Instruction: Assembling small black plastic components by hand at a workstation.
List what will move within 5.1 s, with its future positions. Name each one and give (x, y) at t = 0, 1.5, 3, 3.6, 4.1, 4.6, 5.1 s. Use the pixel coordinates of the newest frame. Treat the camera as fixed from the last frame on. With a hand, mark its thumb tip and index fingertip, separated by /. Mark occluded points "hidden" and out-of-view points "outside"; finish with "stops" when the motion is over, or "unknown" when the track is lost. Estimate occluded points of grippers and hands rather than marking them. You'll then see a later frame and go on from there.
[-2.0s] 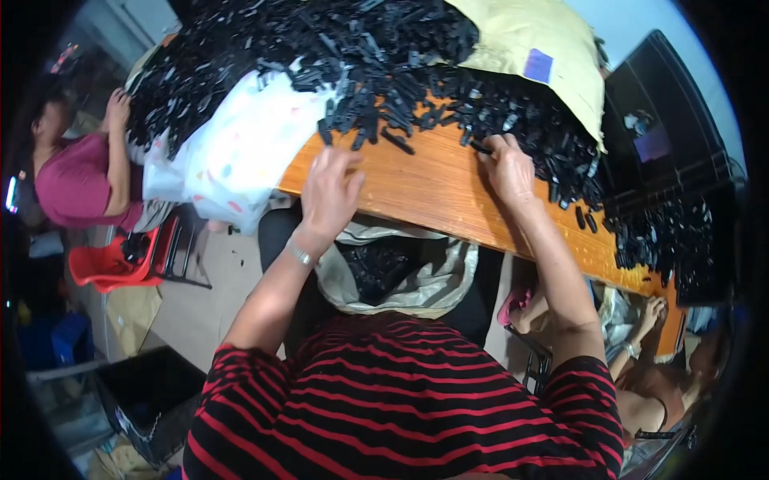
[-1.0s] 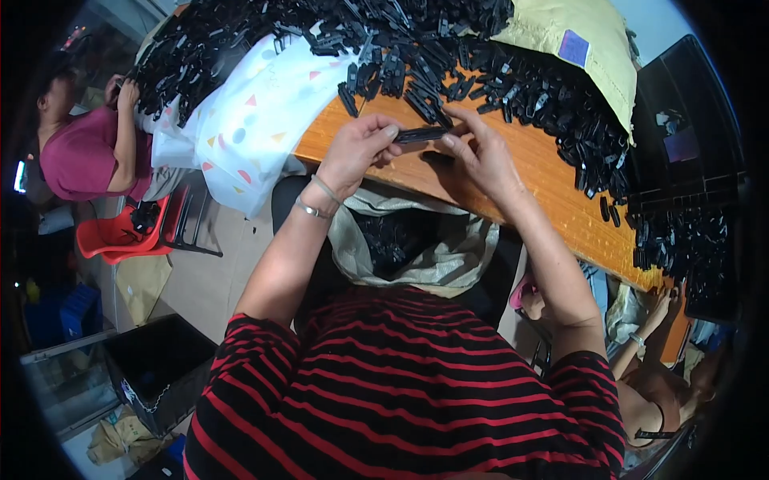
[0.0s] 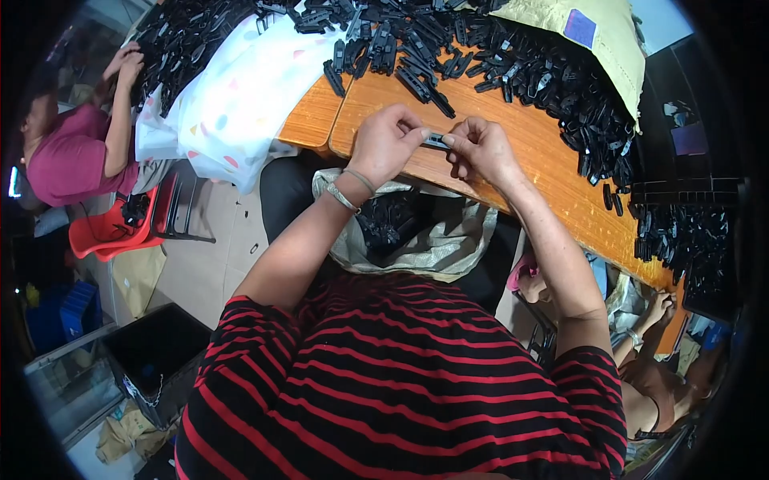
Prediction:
white woven sack: (411, 228) (408, 226) (418, 233) (396, 225) (371, 216) (351, 211) (315, 205)
left hand: (425, 133)/(415, 129) (346, 183)/(340, 179) (380, 182)/(371, 182) (324, 184)/(311, 191) (284, 170)/(274, 179) (264, 149)/(254, 156) (243, 146)/(235, 147)
right hand: (446, 134)/(453, 142) (399, 271)/(400, 273) (386, 275)/(390, 279) (382, 272)/(382, 272) (376, 268)/(379, 262) (366, 264)/(360, 261) (327, 257)/(328, 255)

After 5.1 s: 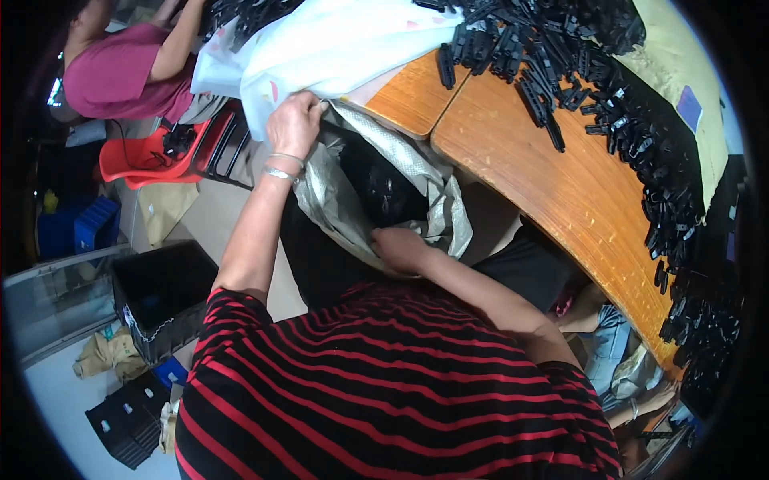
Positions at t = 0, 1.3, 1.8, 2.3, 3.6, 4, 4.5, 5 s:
long black plastic lever: hidden hidden hidden (486, 102) (516, 158) (506, 169) hidden hidden
black plastic clip base: hidden hidden (608, 140) (510, 158) (517, 163) (508, 173) hidden hidden
long black plastic lever: hidden hidden hidden (525, 105) (525, 105) (525, 105) (525, 105) (522, 127)
black plastic clip base: hidden hidden (591, 131) (591, 131) (591, 131) (591, 131) (589, 125) (540, 166)
left hand: (320, 105)/(311, 104) (460, 84)/(450, 63) (519, 128)/(514, 100) (501, 100)/(502, 97) (511, 147)/(500, 141) (494, 153)/(482, 145) (493, 116)/(496, 107) (504, 122)/(502, 114)
right hand: (377, 244)/(377, 242) (609, 158)/(614, 147) (606, 146)/(612, 140) (512, 171)/(518, 154) (529, 157)/(536, 168) (522, 167)/(534, 177) (580, 125)/(591, 126) (543, 177)/(556, 168)

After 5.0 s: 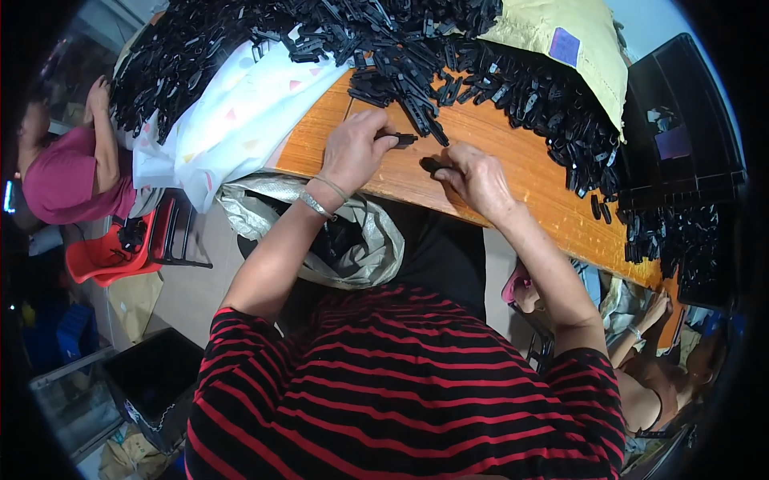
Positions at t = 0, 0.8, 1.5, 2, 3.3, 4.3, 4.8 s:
long black plastic lever: (400, 140) (442, 162) (434, 188) (427, 178) hidden hidden hidden
black plastic clip base: (434, 166) (443, 166) (436, 192) (430, 181) hidden hidden hidden
black plastic clip piece: hidden hidden (430, 154) (427, 161) (341, 235) hidden hidden
bunch of black plastic parts: hidden hidden (580, 167) (580, 167) (589, 173) (537, 159) (516, 155)
left hand: (392, 141)/(387, 134) (433, 152)/(422, 151) (425, 175)/(419, 173) (417, 167)/(410, 166) (323, 227)/(314, 229) (335, 240)/(330, 232) (351, 242)/(348, 232)
right hand: (443, 173)/(451, 160) (453, 158)/(457, 166) (448, 154)/(441, 141) (444, 161)/(445, 153) (594, 184)/(598, 184) (555, 150)/(568, 148) (585, 174)/(591, 170)

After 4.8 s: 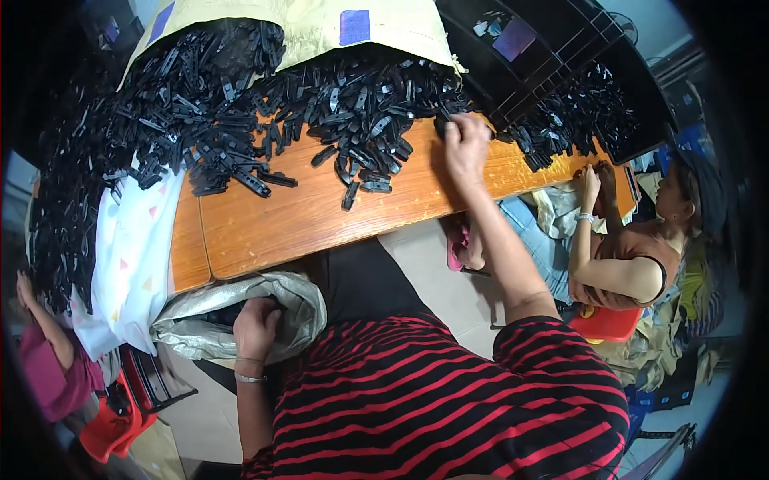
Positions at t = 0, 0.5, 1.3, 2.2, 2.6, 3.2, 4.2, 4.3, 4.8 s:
long black plastic lever: (252, 182) (252, 182) (252, 182) (260, 194) (255, 208) (281, 201) (286, 210) (285, 217) hidden
black plastic clip base: hidden hidden hidden (312, 175) (290, 219) (285, 221) (289, 213) (287, 219) hidden
left hand: (276, 313)/(269, 305) (284, 318)/(278, 312) (280, 316)/(274, 310) (256, 197)/(254, 187) (262, 212)/(251, 200) (263, 200)/(259, 202) (279, 214)/(268, 219) (275, 217)/(264, 223) (249, 263)/(244, 261)
right hand: (447, 124)/(450, 117) (444, 112)/(451, 104) (421, 127)/(426, 112) (326, 177)/(317, 163) (298, 221)/(292, 208) (296, 195)/(291, 195) (292, 207)/(308, 208) (290, 211)/(308, 213) (333, 179)/(340, 168)

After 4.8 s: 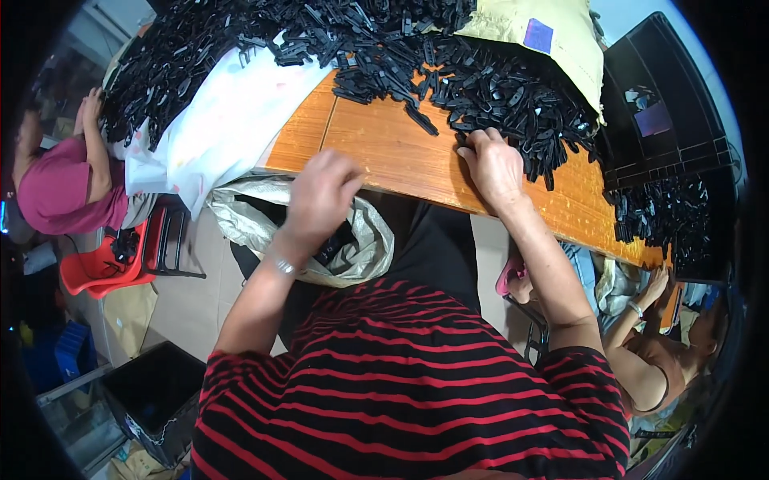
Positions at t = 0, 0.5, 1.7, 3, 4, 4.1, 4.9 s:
long black plastic lever: (421, 119) (421, 130) (419, 140) (420, 139) (340, 218) (340, 218) hidden
black plastic clip base: (464, 142) (439, 150) (419, 156) (420, 143) (341, 221) (341, 221) hidden
black plastic clip base: hidden hidden hidden hidden (484, 161) (485, 162) (425, 140)
left hand: (357, 178)/(354, 172) (411, 121)/(408, 117) (410, 148)/(398, 147) (410, 127)/(404, 129) (326, 206)/(319, 205) (319, 211)/(313, 209) (350, 100)/(347, 90)
right hand: (464, 149)/(474, 143) (452, 151)/(446, 138) (427, 151)/(435, 159) (433, 137)/(438, 143) (474, 171)/(481, 163) (479, 169)/(485, 160) (431, 148)/(436, 138)

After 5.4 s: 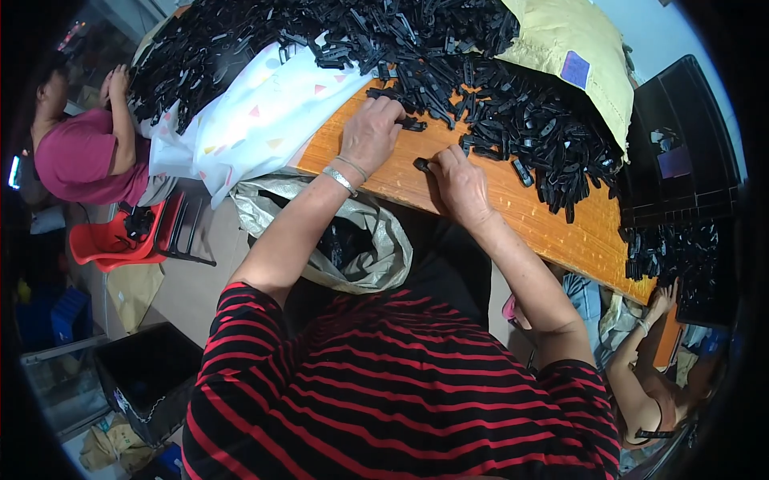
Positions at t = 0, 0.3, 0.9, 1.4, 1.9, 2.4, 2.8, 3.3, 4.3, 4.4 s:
black plastic clip base: (424, 166) (426, 170) (429, 171) (429, 171) (435, 170) (435, 173) (439, 172) (421, 193) hidden hidden
long black plastic lever: (411, 124) (420, 126) (426, 125) (443, 160) (437, 165) (437, 169) (441, 168) (420, 190) hidden hidden
black plastic clip base: hidden hidden hidden hidden hidden hidden hidden (463, 147) (432, 161) (432, 160)
left hand: (398, 125)/(398, 115) (411, 124)/(412, 113) (416, 129)/(416, 119) (434, 141)/(432, 134) (430, 154)/(422, 150) (430, 157)/(421, 157) (431, 157)/(420, 155) (414, 193)/(412, 186) (408, 118)/(412, 108) (413, 121)/(415, 111)
right hand: (433, 165)/(438, 164) (438, 164)/(442, 162) (457, 151)/(460, 146) (452, 157)/(453, 163) (444, 164)/(448, 173) (444, 168)/(451, 175) (446, 166)/(453, 172) (437, 189)/(448, 192) (443, 170)/(450, 162) (443, 163)/(450, 154)

